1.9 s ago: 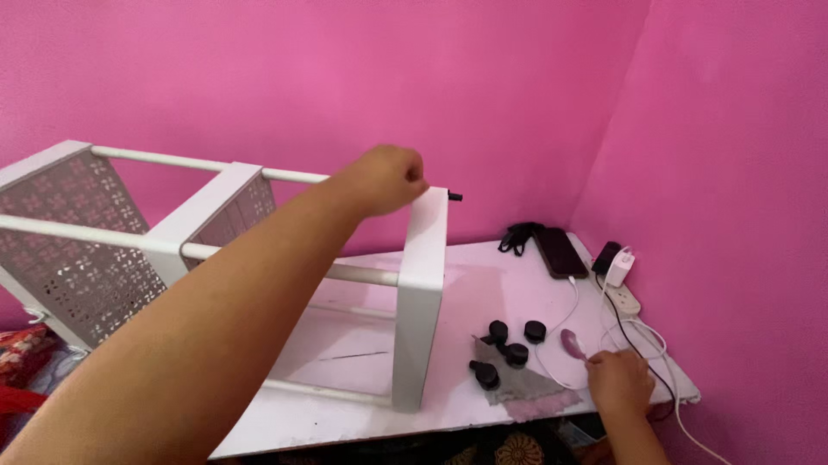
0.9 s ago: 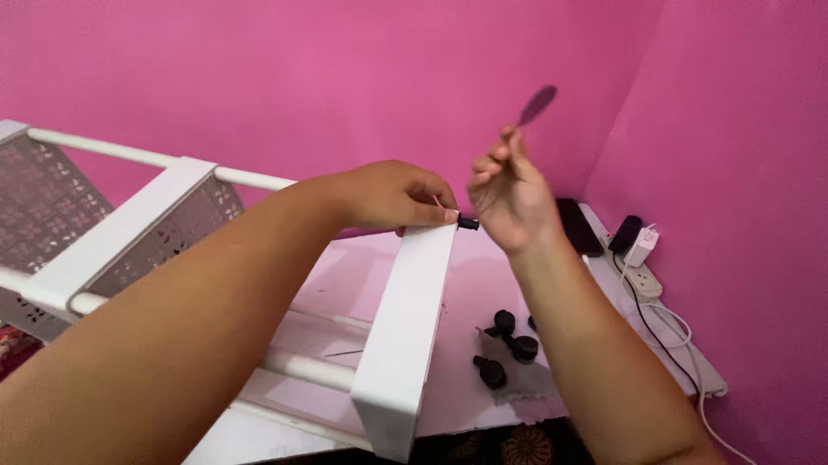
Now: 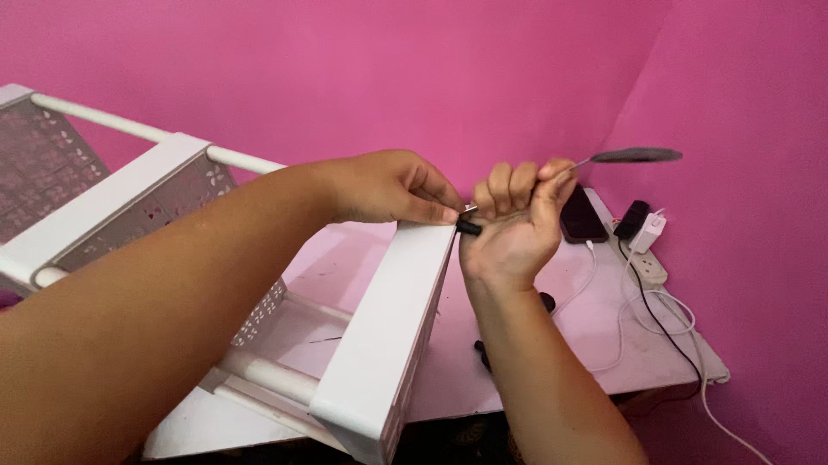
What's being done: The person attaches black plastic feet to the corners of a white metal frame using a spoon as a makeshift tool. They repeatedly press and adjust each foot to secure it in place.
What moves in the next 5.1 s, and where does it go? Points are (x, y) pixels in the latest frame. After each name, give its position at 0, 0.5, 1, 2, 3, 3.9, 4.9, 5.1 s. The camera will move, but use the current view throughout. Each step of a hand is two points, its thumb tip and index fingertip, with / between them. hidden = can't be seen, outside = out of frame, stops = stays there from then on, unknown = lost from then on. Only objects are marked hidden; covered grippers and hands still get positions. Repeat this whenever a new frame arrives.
white three-tier rack: (175, 207) (175, 212) (178, 213) (174, 214) (167, 217) (192, 219) stops
metal spoon: (567, 169) (521, 128) (520, 192) (498, 221) hidden (490, 225) (524, 198) (514, 186)
left hand: (454, 220)/(462, 224) (449, 229)/(442, 236) (449, 222)/(471, 194) (395, 240)/(465, 225) (427, 255)/(457, 235) (431, 250)/(463, 229) (427, 252)/(456, 233) (429, 253)/(454, 234)
right hand: (565, 170)/(545, 176) (521, 136)/(502, 150) (512, 203)/(503, 186) (497, 221)/(489, 209) (469, 235)/(475, 257) (487, 228)/(477, 217) (483, 213)/(474, 218) (470, 216)/(472, 213)

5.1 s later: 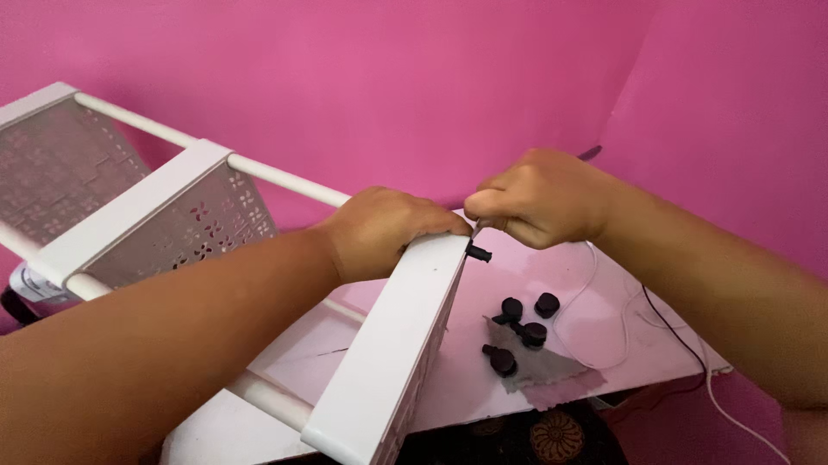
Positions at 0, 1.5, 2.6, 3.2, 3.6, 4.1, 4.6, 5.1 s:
metal spoon: (528, 194) (486, 242) (496, 232) (487, 222) (488, 238) (542, 305) (544, 320) hidden
left hand: (441, 261)/(466, 242) (441, 264)/(473, 238) (445, 269)/(470, 241) (440, 270)/(465, 241) (440, 268)/(467, 237) (397, 240)/(465, 234) (462, 300)/(459, 257) (460, 280)/(464, 258)
right hand: (482, 224)/(484, 220) (490, 240)/(488, 236) (466, 282)/(497, 236) (461, 286)/(499, 227) (459, 277)/(481, 246) (491, 261)/(498, 265) (472, 244)/(466, 282) (481, 248)/(481, 286)

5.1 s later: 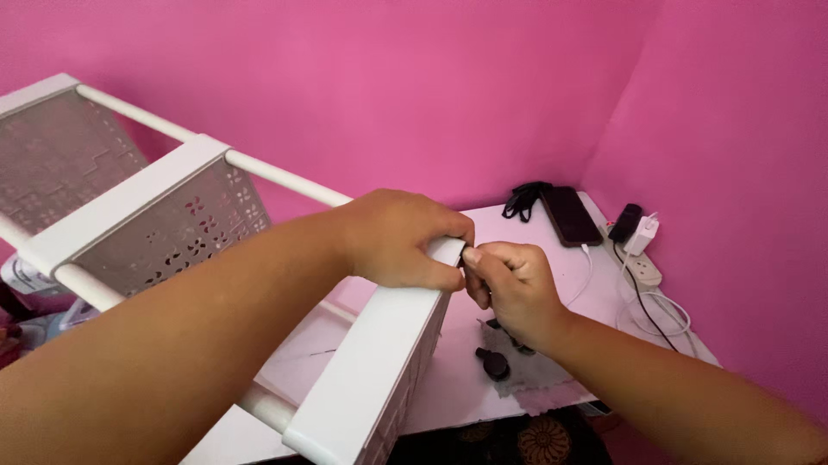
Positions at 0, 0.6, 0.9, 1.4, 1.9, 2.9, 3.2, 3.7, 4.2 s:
metal spoon: hidden hidden hidden (529, 303) (523, 237) (488, 262) (487, 261) (568, 245) (552, 219)
right hand: (475, 251)/(475, 289) (478, 261)/(483, 298) (478, 263)/(488, 301) (503, 227)/(482, 285) (518, 249)/(509, 242) (503, 233)/(496, 231) (516, 247)/(498, 239) (517, 231)/(485, 228) (511, 218)/(474, 222)

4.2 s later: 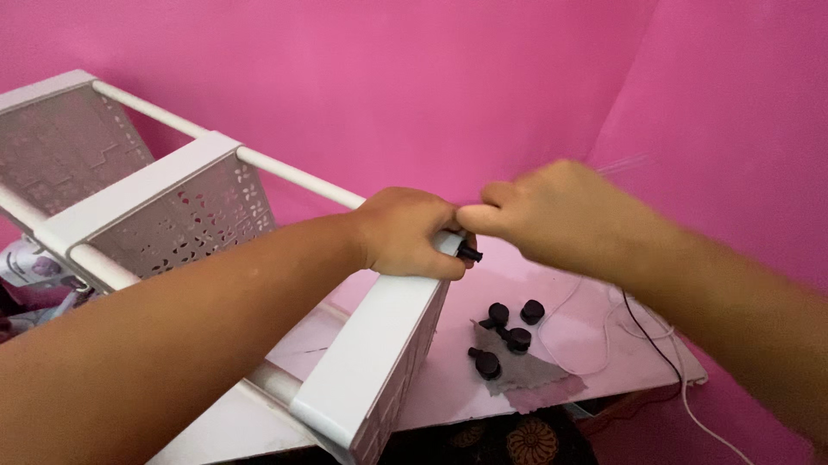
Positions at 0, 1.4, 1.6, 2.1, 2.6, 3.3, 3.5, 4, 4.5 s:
metal spoon: (550, 194) (536, 177) (499, 204) (527, 241) (449, 302) (455, 322) stops
left hand: (459, 276)/(460, 253) (455, 281)/(461, 260) (455, 278)/(460, 258) (426, 241)/(463, 243) (442, 253)/(460, 244) (453, 267)/(461, 252) (453, 299)/(454, 248) (453, 287)/(460, 251) (458, 297)/(459, 260)
right hand: (509, 217)/(474, 220) (507, 219)/(478, 232) (481, 213)/(476, 193) (517, 227)/(510, 211) (443, 310)/(439, 291) (457, 257)/(451, 269) (505, 222)/(486, 267) (475, 248)/(497, 280) (481, 267)/(496, 300)

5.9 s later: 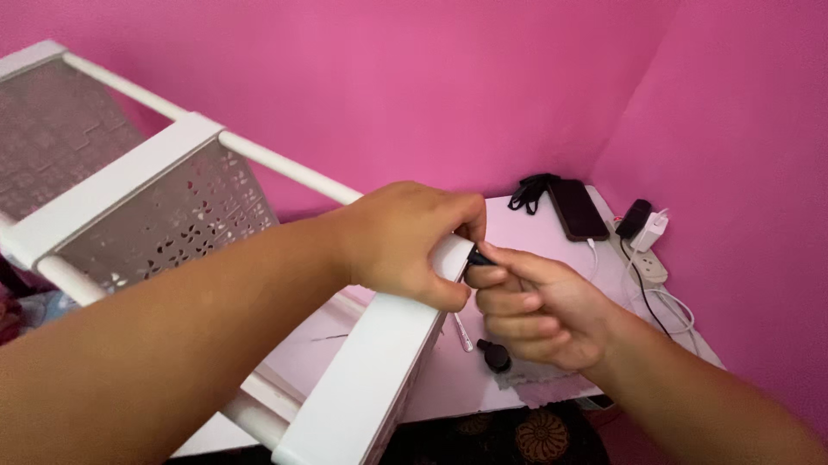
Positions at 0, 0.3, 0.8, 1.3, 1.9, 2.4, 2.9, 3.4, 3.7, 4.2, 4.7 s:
metal spoon: (457, 319) (457, 319) (457, 319) (475, 272) (488, 240) (509, 241) (497, 238) (495, 229) (487, 227) stops
left hand: (457, 295)/(468, 239) (461, 298)/(468, 244) (459, 306)/(465, 249) (456, 288)/(468, 234) (456, 286)/(468, 235) (455, 284)/(463, 236) (463, 276)/(509, 185) (469, 282)/(535, 203) (474, 285)/(524, 215) (475, 282)/(516, 237) (478, 279)/(512, 236)
right hand: (490, 244)/(500, 278) (492, 253)/(510, 293) (483, 273)/(498, 285) (444, 313)/(450, 301) (498, 239)/(487, 228) (504, 235)/(500, 222) (506, 216)/(487, 230) (510, 207)/(487, 209) (488, 222)/(471, 216) (485, 233)/(477, 213) (481, 235)/(477, 196)

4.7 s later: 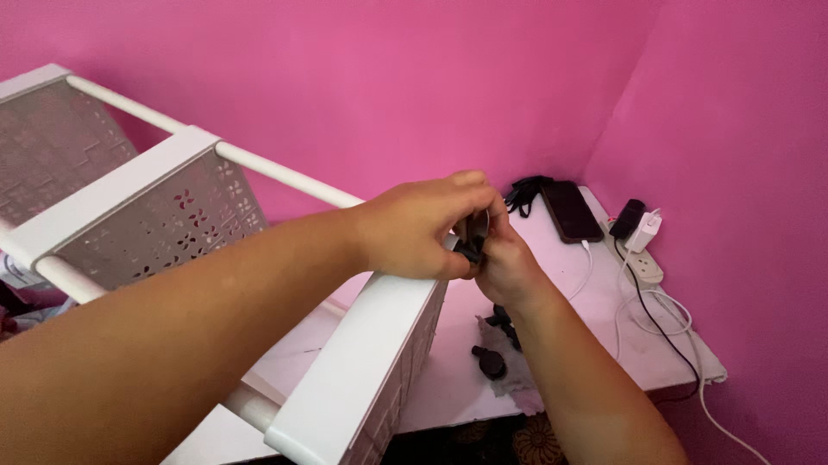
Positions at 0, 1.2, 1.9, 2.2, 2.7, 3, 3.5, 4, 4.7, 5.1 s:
left hand: (469, 276)/(500, 233) (446, 268)/(524, 212) (461, 270)/(495, 233) (457, 273)/(484, 227) (454, 274)/(477, 224) (454, 277)/(474, 221) (455, 276)/(489, 192) (464, 278)/(486, 219) (457, 282)/(473, 235) (456, 280)/(481, 237)
right hand: (472, 236)/(466, 199) (504, 210)/(483, 208) (486, 220)/(481, 214) (473, 221)/(467, 207) (473, 222)/(461, 226) (476, 236)/(467, 220) (464, 231)/(436, 226) (498, 232)/(477, 236) (468, 238)/(454, 208) (468, 230)/(457, 209)

